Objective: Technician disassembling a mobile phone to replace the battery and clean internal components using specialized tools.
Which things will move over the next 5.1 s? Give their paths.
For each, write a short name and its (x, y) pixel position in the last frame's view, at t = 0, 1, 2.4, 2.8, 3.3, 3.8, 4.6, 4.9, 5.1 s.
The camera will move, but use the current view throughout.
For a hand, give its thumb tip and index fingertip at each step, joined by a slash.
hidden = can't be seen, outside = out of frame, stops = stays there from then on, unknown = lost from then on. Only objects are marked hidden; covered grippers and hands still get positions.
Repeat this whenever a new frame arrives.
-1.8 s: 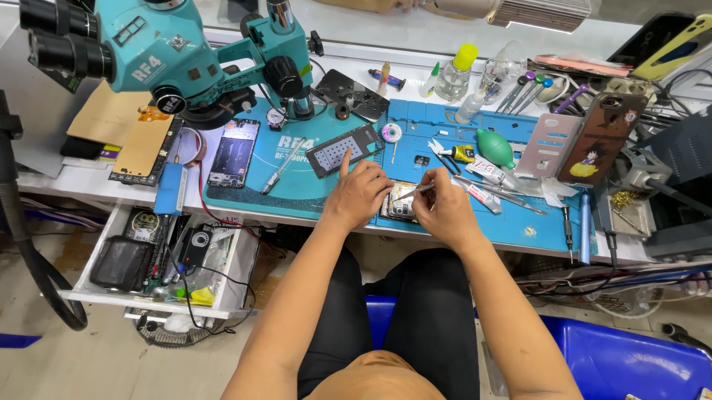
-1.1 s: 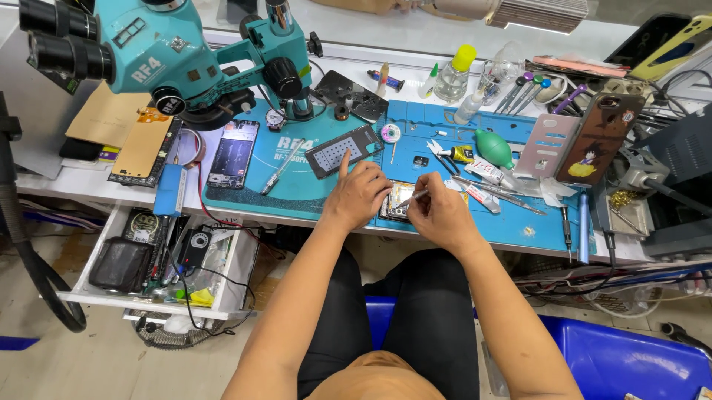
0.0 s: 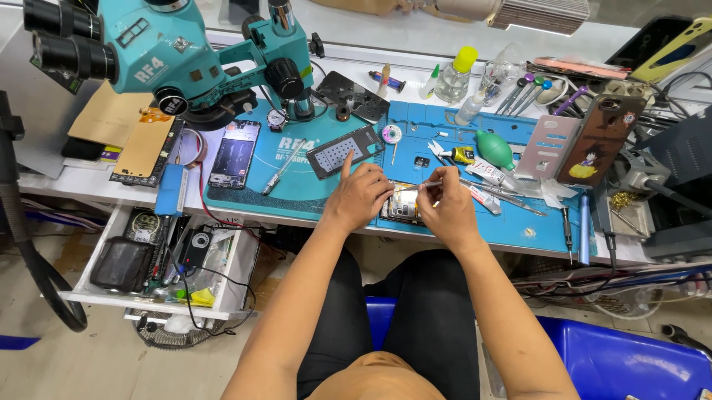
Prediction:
opened smartphone with black screen: (406, 204) (406, 204) (406, 204) (406, 204) (418, 211) (417, 194) (425, 191) (427, 191) (431, 185)
silver screwdriver with red cap: (428, 184) (541, 187) (535, 200) (512, 198) (537, 206) stops
left hand: (395, 191)/(393, 190) (396, 185)/(386, 187) (421, 227)/(418, 179) (418, 226)/(417, 180) (420, 210)/(415, 168) (404, 184)/(396, 155) (458, 216)/(436, 154) (457, 213)/(440, 154) (427, 192)/(429, 167)
right hand: (425, 189)/(432, 182) (510, 188)/(523, 193) (521, 197)/(529, 206) (504, 205)/(506, 212) (428, 239)/(434, 213) (448, 203)/(451, 200) (437, 208)/(430, 206) (437, 209)/(426, 202) (455, 196)/(453, 189)

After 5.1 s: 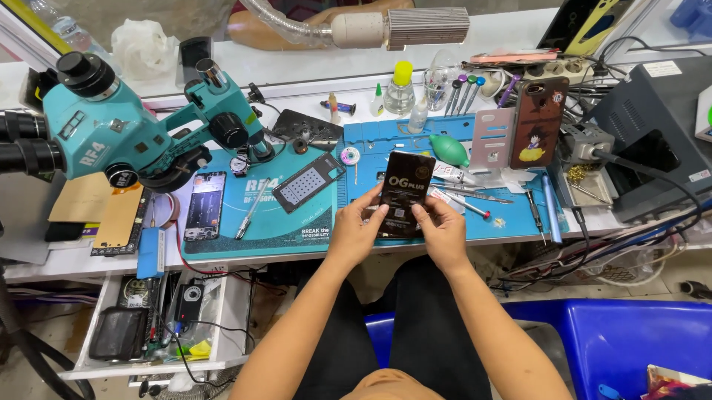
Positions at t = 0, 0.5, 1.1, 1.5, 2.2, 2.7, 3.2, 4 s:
opened smartphone with black screen: (405, 194) (377, 198) (358, 195) (387, 210) (388, 206) (387, 205) (388, 206) (391, 213)
left hand: (386, 207)/(384, 183) (388, 217)/(373, 197) (371, 214)/(340, 172) (362, 212)/(379, 190) (374, 208)/(395, 200) (377, 210)/(395, 201) (376, 212)/(395, 202) (371, 207)/(391, 197)
right hand: (415, 205)/(412, 198) (391, 223)/(391, 200) (410, 148)/(408, 145) (406, 141)/(402, 139) (421, 199)/(420, 192) (415, 197)/(413, 193) (416, 198)/(413, 194) (408, 156)/(401, 144)

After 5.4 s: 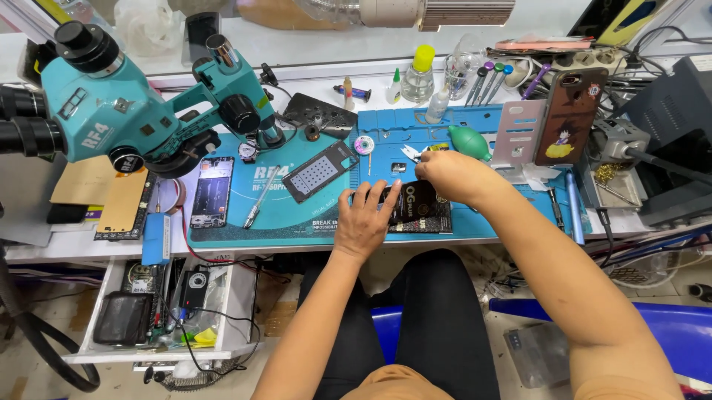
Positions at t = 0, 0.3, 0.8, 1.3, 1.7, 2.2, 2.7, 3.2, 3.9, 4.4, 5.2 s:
opened smartphone with black screen: (405, 202) (403, 202) (404, 203) (404, 202) (401, 202) (405, 202) (386, 168) (386, 179) stops
flat metal pry tool with red label: hidden hidden (465, 196) (465, 196) (465, 196) (465, 196) (464, 196) (487, 192) (483, 218) (468, 223) (463, 217)
small SIM card tray: hidden hidden hidden (412, 161) (381, 157) (402, 161) stops
left hand: (378, 204)/(399, 181) (381, 205)/(396, 180) (382, 211)/(396, 179) (383, 214)/(396, 181) (381, 213)/(395, 180) (383, 214)/(397, 181) (391, 185)/(374, 152) (371, 173)/(401, 164) (408, 185)/(385, 178) (422, 189)/(388, 176) (422, 189)/(387, 178)
right hand: (433, 176)/(426, 178) (431, 174)/(424, 174) (422, 169)/(426, 173) (418, 154)/(417, 165) (384, 152)/(385, 155) (422, 135)/(419, 132) (476, 213)/(471, 208) (494, 216)/(504, 189) (447, 209)/(455, 200) (434, 213)/(446, 212) (434, 211)/(445, 213)

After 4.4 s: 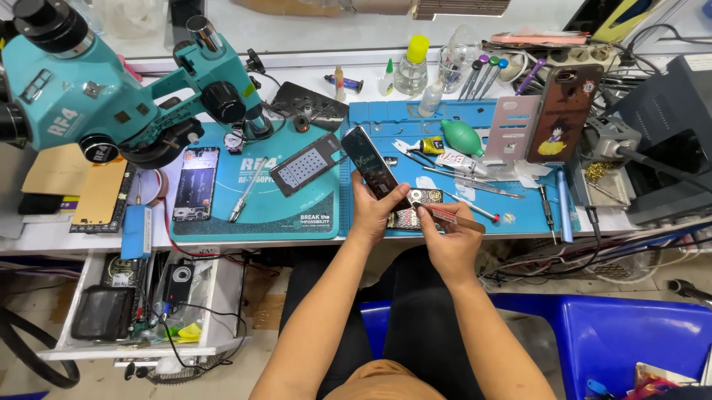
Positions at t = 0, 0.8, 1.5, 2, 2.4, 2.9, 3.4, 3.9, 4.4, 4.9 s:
opened smartphone with black screen: (375, 169) (375, 167) (373, 167) (375, 169) (363, 161) (403, 184) (415, 190) stops
flat metal pry tool with red label: (454, 219) (449, 212) (425, 205) (447, 205) (473, 212) (502, 215) (499, 190) (477, 177) (469, 180) (429, 222)
left hand: (409, 183)/(375, 169) (408, 183)/(374, 172) (398, 172)/(378, 174) (388, 169)/(376, 171) (376, 165)/(362, 162) (413, 183)/(404, 108) (432, 211)/(412, 173) (437, 203)/(412, 176) (433, 206)/(411, 181) (428, 192)/(414, 180)
right hand: (421, 208)/(432, 207) (420, 206)/(432, 207) (411, 195)/(415, 206) (412, 193)/(423, 200) (439, 197)/(448, 207) (468, 197)/(483, 202) (451, 185)/(464, 182) (434, 178)/(445, 173) (429, 177)/(439, 175) (425, 198)/(422, 198)

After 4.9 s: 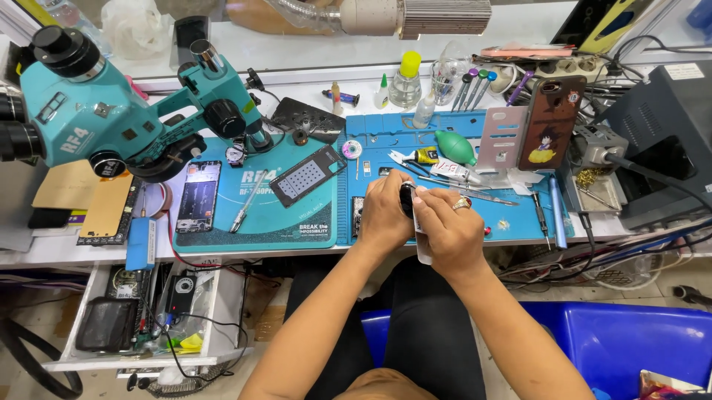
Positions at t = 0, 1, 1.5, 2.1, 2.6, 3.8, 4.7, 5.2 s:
opened smartphone with black screen: (407, 200) (396, 205) (388, 201) (381, 201) (378, 198) (409, 206) (378, 206) (366, 199)
flat metal pry tool with red label: (421, 230) (465, 227) (453, 226) (446, 221) (427, 228) (430, 244) (450, 206) (429, 210)
left hand: (422, 201)/(408, 190) (428, 217)/(398, 193) (419, 209)/(386, 190) (410, 210)/(382, 188) (407, 203)/(379, 186) (431, 213)/(412, 192) (403, 202)/(366, 177) (399, 199)/(364, 178)
right hand: (418, 206)/(415, 207) (424, 207)/(441, 214) (413, 208)/(428, 216) (400, 203)/(418, 211) (402, 194)/(410, 210) (436, 216)/(433, 224) (410, 197)/(418, 192) (391, 197)/(397, 195)

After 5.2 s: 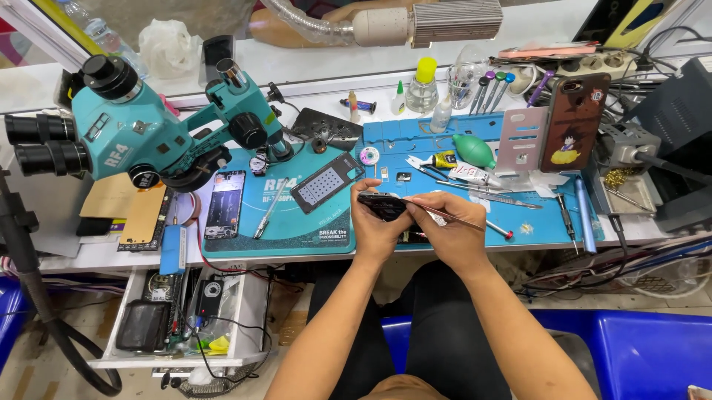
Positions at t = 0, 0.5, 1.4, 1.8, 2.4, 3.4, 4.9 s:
flat metal pry tool with red label: (447, 217) (425, 227) (464, 228) (434, 218) (428, 219) (440, 211) (439, 212)
left hand: (416, 206)/(381, 186) (416, 204)/(386, 189) (380, 203)/(347, 189) (386, 192)/(365, 191) (393, 194)/(370, 195) (391, 192)/(363, 192) (392, 190)/(363, 190)
right hand: (408, 204)/(414, 202) (409, 205)/(408, 212) (433, 214)/(441, 212) (412, 207)/(414, 208) (407, 206)/(411, 212) (418, 211)/(423, 208) (422, 212)/(426, 209)

